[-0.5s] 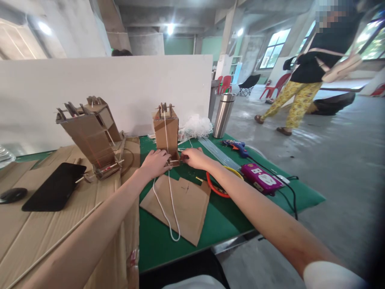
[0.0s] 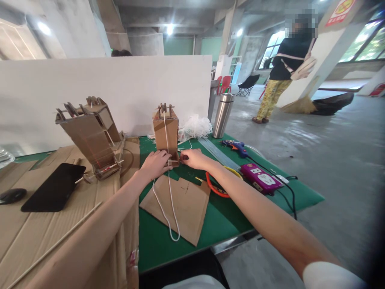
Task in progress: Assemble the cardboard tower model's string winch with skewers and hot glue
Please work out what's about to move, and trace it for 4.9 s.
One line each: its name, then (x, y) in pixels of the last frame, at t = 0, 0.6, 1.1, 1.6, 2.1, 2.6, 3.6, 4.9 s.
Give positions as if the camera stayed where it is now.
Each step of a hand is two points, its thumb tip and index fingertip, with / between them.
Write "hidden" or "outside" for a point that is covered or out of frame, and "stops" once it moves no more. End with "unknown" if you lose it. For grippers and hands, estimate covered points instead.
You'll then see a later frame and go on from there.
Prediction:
orange and yellow scissors: (217, 180) (217, 180) (217, 180) (217, 180) (217, 180) (217, 180) hidden (207, 172)
left hand: (172, 167)/(172, 157) (172, 168)/(173, 157) (157, 169)/(157, 160) (158, 168)/(158, 161) (159, 168)/(158, 161) (159, 168)/(158, 161) (171, 180)/(177, 178) (170, 182)/(168, 176)
right hand: (182, 161)/(181, 162) (183, 160)/(181, 162) (183, 160)/(181, 162) (183, 160)/(181, 161) (183, 159)/(182, 161) (182, 159)/(180, 159) (183, 157)/(180, 156) (206, 174)/(208, 172)

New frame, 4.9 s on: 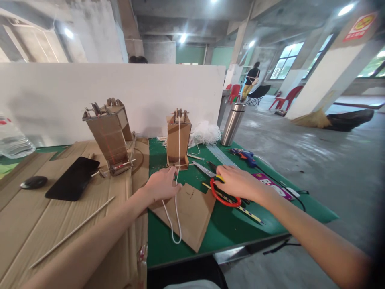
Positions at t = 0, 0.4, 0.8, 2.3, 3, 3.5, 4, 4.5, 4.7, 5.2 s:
orange and yellow scissors: (215, 177) (217, 177) hidden (209, 190) (208, 190) (209, 191) (231, 171) (207, 166) (203, 168) (209, 169)
long looped white string: (177, 211) (177, 214) (177, 215) (178, 215) (178, 215) (178, 216) (161, 187) (165, 198) stops
left hand: (179, 184)/(177, 177) (181, 194)/(172, 195) (176, 191)/(174, 194) (175, 191)/(174, 194) (175, 192)/(174, 195) (175, 191)/(174, 194) (146, 158)/(146, 159) (169, 177)/(169, 178) stops
right hand: (215, 180)/(217, 178) (223, 186)/(222, 181) unknown

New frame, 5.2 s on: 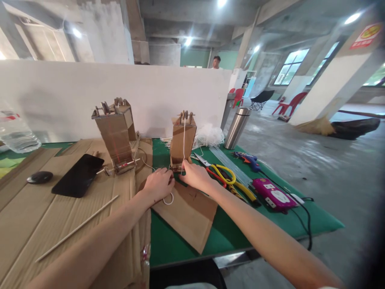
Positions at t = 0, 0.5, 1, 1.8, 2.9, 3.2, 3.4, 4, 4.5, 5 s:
left hand: (172, 179)/(171, 180) (172, 179)/(171, 180) (174, 177)/(174, 173) (183, 167)/(185, 168) (182, 169)/(184, 165) stops
right hand: (180, 176)/(183, 169) (182, 173)/(183, 174) (186, 175)/(187, 175) (187, 165)/(187, 167) (186, 164)/(186, 166) (187, 166)/(187, 168) stops

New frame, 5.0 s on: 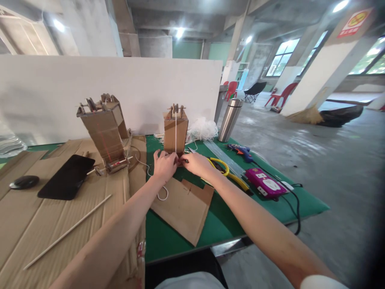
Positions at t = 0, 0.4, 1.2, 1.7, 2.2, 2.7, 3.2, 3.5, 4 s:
right hand: (183, 162)/(180, 163) (185, 161)/(179, 162) (188, 161)/(182, 162) (191, 161)/(189, 161) stops

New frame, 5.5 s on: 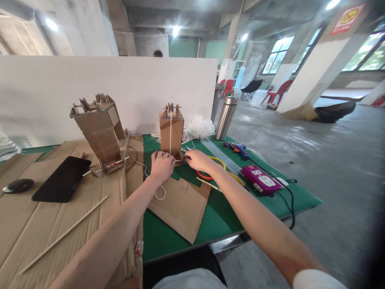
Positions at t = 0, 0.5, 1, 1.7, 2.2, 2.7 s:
right hand: (186, 159)/(186, 163) (179, 163)/(177, 160) (176, 163)/(176, 160) (177, 163)/(176, 162) (178, 161)/(176, 162) (185, 158)/(180, 155)

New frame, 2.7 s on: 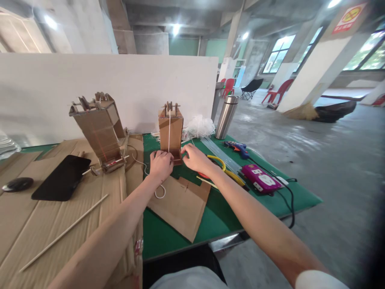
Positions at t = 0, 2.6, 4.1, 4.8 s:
blue hot glue gun: (239, 147) hidden (199, 149) (200, 149)

